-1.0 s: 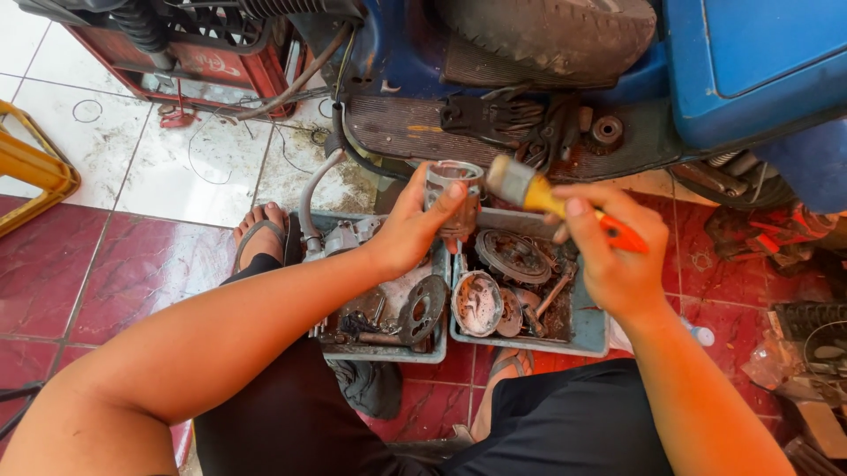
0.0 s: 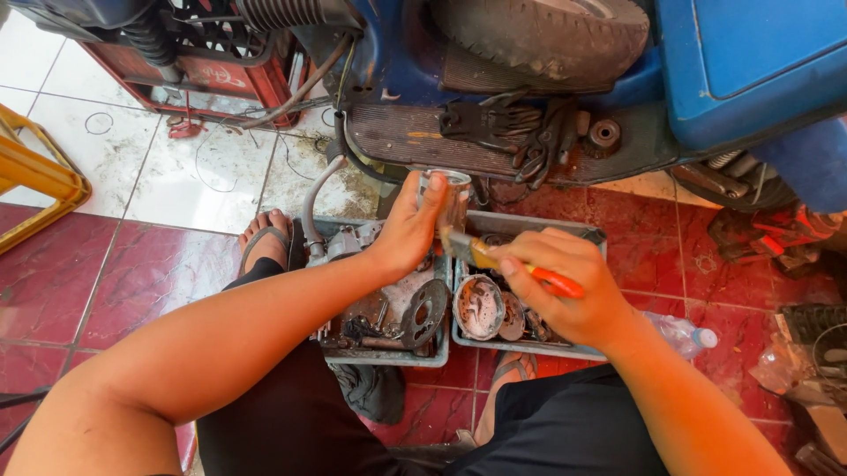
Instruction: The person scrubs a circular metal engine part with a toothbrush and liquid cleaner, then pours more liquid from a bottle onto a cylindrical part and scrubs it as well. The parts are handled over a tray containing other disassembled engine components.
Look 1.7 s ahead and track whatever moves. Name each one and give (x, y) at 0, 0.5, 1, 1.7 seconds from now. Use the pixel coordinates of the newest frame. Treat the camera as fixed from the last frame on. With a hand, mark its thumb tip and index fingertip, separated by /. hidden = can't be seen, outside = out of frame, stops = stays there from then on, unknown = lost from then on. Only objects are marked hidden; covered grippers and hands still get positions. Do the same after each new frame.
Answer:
paintbrush with yellow and orange handle: (510, 264) (528, 236) (533, 248) (542, 213)
left hand: (428, 174)/(436, 191) (447, 176)/(457, 196) (439, 172)/(442, 204) (444, 169)/(448, 179)
right hand: (507, 260)/(488, 261) (530, 239)/(506, 228) (540, 236)/(517, 241) (551, 217)/(531, 209)

